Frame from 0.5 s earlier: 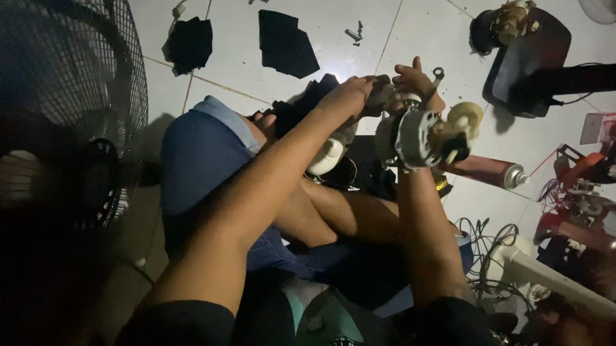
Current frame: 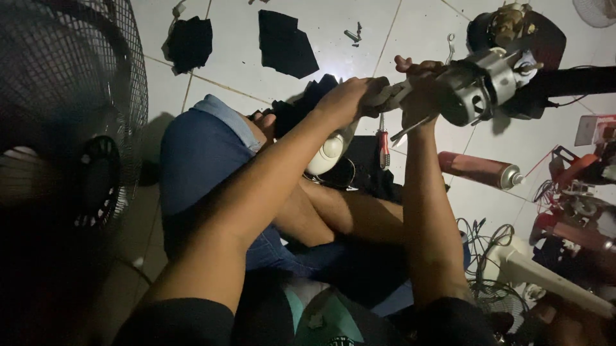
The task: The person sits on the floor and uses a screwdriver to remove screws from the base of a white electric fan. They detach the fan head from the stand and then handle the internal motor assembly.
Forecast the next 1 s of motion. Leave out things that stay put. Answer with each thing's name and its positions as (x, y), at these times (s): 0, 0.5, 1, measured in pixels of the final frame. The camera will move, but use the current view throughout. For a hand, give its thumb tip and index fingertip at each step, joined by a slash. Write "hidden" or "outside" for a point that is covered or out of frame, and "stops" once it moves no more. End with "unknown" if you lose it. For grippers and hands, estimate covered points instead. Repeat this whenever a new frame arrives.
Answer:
metal fan motor assembly: (475, 87) (472, 74) (453, 59)
left hand: (376, 101)/(378, 101) (381, 90)/(373, 104) (373, 105)/(369, 91)
right hand: (406, 68)/(405, 53) (399, 80)/(400, 65) (390, 93)/(392, 78)

